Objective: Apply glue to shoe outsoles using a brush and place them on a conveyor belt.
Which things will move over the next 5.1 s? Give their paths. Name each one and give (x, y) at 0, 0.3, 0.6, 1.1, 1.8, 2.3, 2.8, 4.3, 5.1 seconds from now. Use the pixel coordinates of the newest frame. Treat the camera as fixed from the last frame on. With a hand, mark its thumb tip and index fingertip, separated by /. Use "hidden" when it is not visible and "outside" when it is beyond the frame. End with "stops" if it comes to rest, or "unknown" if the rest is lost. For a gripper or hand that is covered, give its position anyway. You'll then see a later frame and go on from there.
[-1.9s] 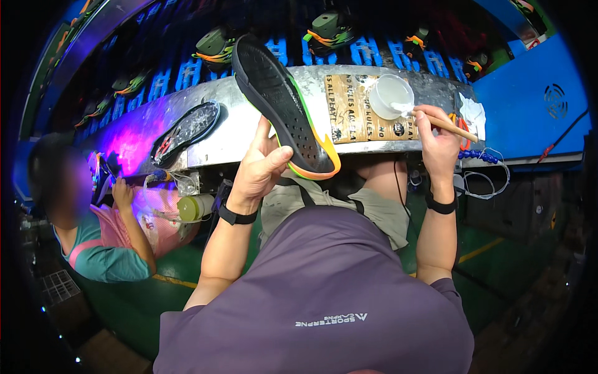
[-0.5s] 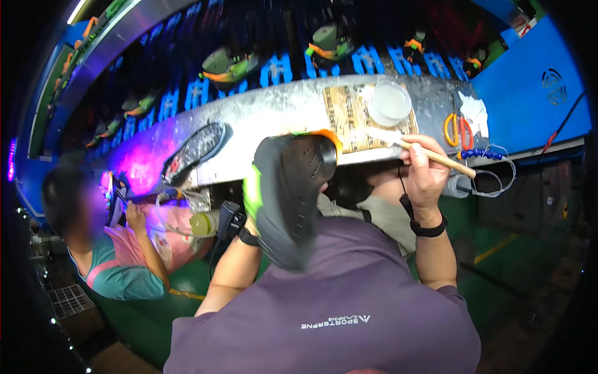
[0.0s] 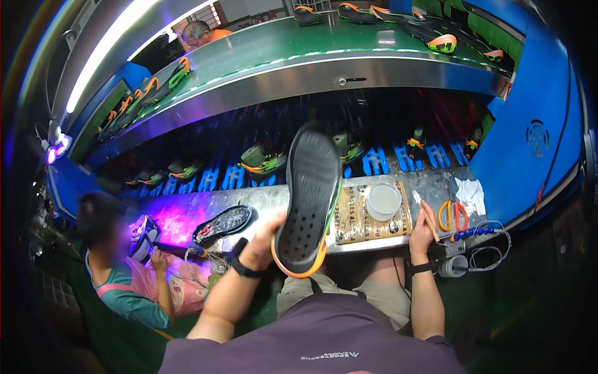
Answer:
wooden-handled glue brush: (427, 215) (423, 222) (423, 229) (420, 227) (430, 206) (415, 199) (371, 221) (390, 223) (362, 216)
black outsole with orange-green trim: (307, 201) (344, 18) (363, 26) stops
black outsole with orange-green trim: (172, 80) (172, 80) (172, 80) (169, 87) (234, 174) (305, 250) (289, 263) (302, 251) (307, 242)
left hand: (282, 206)/(314, 207) (323, 27)/(357, 40) (250, 43)/(246, 36) (173, 90)/(168, 91) (224, 166)/(232, 161) (288, 246)/(306, 236) (276, 245)/(299, 248) (290, 245)/(301, 223) (295, 267)/(309, 226)
right hand: (422, 212)/(422, 204) (417, 214)/(416, 207) (418, 220)/(416, 215) (414, 218)/(414, 210) (419, 200)/(418, 196) (399, 198)/(399, 197) (358, 223)/(356, 219) (375, 221)/(373, 215) (347, 217)/(345, 212)

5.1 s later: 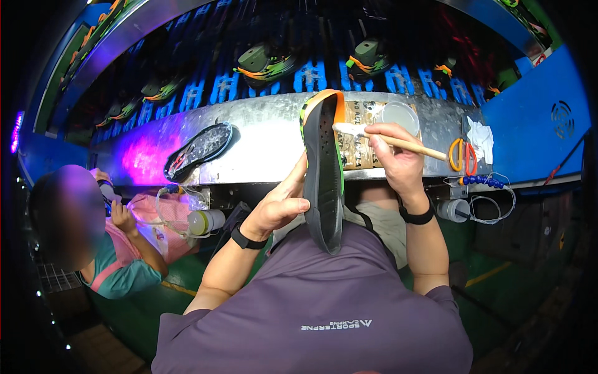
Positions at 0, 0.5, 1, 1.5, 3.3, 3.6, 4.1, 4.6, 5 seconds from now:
wooden-handled glue brush: (392, 141) (390, 171) (386, 193) (393, 141) (446, 152) (441, 146) (440, 150) (437, 145) (439, 138)
black outsole with orange-green trim: (323, 170) (316, 161) (315, 159) (320, 181) (272, 152) outside outside outside hidden
black outsole with orange-green trim: hidden hidden hidden hidden hidden hidden hidden (106, 4) (297, 190)
left hand: (309, 205)/(320, 147) (295, 188)/(312, 139) (295, 183)/(311, 137) (299, 190)/(323, 155) (227, 178)/(248, 156) outside (104, 35)/(86, 45) (93, 57)/(92, 59) (267, 133)/(283, 123)
right hand: (373, 140)/(371, 133) (371, 171)/(368, 165) (366, 193)/(364, 189) (378, 141)/(374, 135) (441, 145)/(441, 137) (437, 140)/(436, 133) (433, 138)/(433, 132) (433, 141)/(432, 134) (430, 131)/(427, 128)

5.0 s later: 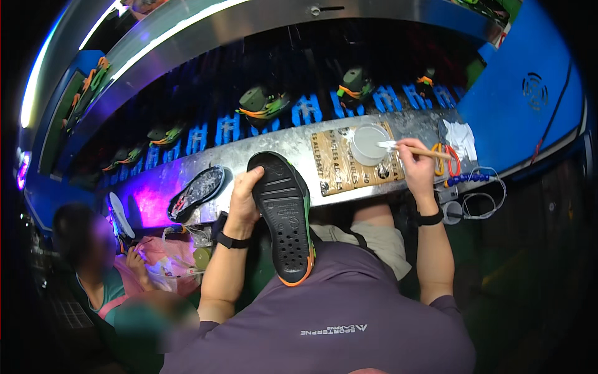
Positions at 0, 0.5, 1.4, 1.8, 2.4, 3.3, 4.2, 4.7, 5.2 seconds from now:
wooden-handled glue brush: (415, 150) (401, 146) (358, 171) (357, 199) (362, 208) (359, 192) (365, 205) (401, 172) (411, 159)
black outsole with orange-green trim: (283, 217) (291, 207) (303, 190) (294, 182) (282, 168) (295, 176) (297, 235) (269, 171) (319, 120)
left hand: (257, 171)/(270, 161) (279, 232)/(302, 203) (302, 220)/(300, 182) (293, 210)/(290, 174) (293, 210)/(272, 161) (291, 205)/(284, 163) (310, 219)/(293, 183) (265, 192)/(272, 173) (278, 139)/(317, 110)
right hand: (405, 145)/(403, 143) (393, 147)/(392, 143) (344, 175)/(340, 169) (339, 200)/(337, 196) (345, 213)/(341, 211) (343, 195)/(338, 190) (345, 204)/(343, 202) (393, 170)/(390, 160) (406, 154)/(404, 147)

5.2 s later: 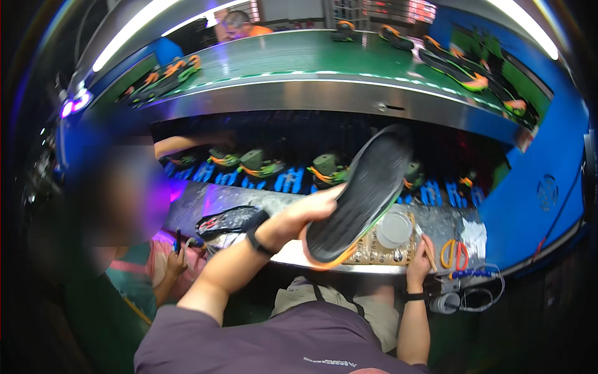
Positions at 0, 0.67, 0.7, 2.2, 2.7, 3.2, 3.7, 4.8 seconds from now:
wooden-handled glue brush: (426, 249) (420, 248) (420, 249) (416, 230) (431, 235) (367, 244) (354, 236) (366, 254)
black outsole with orange-green trim: (360, 196) (387, 52) stops
black outsole with orange-green trim: (176, 79) (176, 79) (178, 66) (306, 252) (305, 268) (297, 273) (291, 269) (313, 270)
left hand: (334, 201)/(364, 188) (207, 73)/(204, 61) (196, 76)/(193, 63) (290, 251)/(317, 246) (283, 263)/(311, 258) (279, 249)/(305, 262) (272, 244)/(295, 251) (297, 270)/(309, 239)
right hand: (423, 244)/(422, 237) (417, 245)/(416, 239) (417, 245)/(417, 239) (406, 230)/(406, 231) (419, 229)/(419, 223) (355, 247)/(353, 244) (342, 242)/(340, 239) (352, 254)/(350, 248)

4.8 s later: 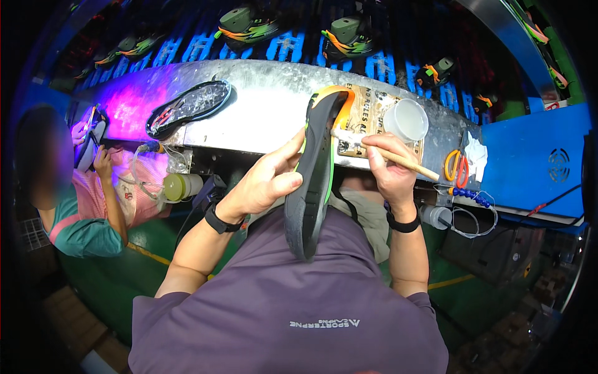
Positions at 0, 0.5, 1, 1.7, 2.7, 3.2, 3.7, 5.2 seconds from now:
wooden-handled glue brush: (388, 154) (385, 184) (405, 177) (427, 152) (437, 162) (433, 166) (443, 157) (378, 173)
black outsole with orange-green trim: (316, 168) (310, 158) (312, 159) (284, 135) outside outside hidden hidden
black outsole with orange-green trim: hidden hidden hidden hidden hidden hidden outside (307, 113)
left hand: (307, 180)/(312, 124) (299, 167)/(301, 111) (306, 169)/(305, 113) (259, 123)/(304, 128) unknown
right hand: (370, 151)/(367, 143) (363, 181)/(362, 175) (377, 174)/(375, 165) (419, 150)/(418, 138) (435, 152)/(437, 146) (431, 156)/(431, 150) (438, 149)/(439, 141) (357, 176)/(355, 169)

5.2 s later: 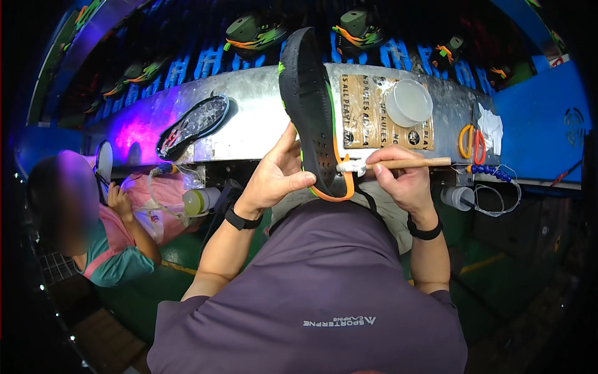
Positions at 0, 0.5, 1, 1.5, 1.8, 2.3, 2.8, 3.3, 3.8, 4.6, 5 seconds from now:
wooden-handled glue brush: (394, 164) (404, 153) (399, 140) (394, 173) (393, 177) (405, 173) (408, 147) (439, 131) (452, 134) (410, 158) (413, 161)
black outsole with orange-green trim: (313, 114) (321, 121) (330, 129) (324, 122) (321, 119) (329, 122) (334, 131) (322, 117) (301, 95) (326, 99) (307, 88)
left hand: (318, 178)/(306, 113) (320, 180)/(312, 116) (322, 185)/(319, 120) (320, 178)/(313, 117) (319, 174)/(309, 113) (320, 182)/(315, 111) (319, 182)/(322, 120) (315, 178)/(323, 130) (314, 155)/(310, 111) (334, 170)/(331, 114) (329, 165)/(321, 112)
right hand: (374, 169)/(371, 162) (384, 153)/(380, 143) (383, 136)/(381, 128) (375, 167)/(371, 162) (374, 175)/(371, 171) (382, 172)/(380, 167) (390, 147)/(386, 142) (424, 125)/(422, 118) (435, 125)/(433, 120) (390, 162)/(386, 155) (394, 159)/(391, 152)

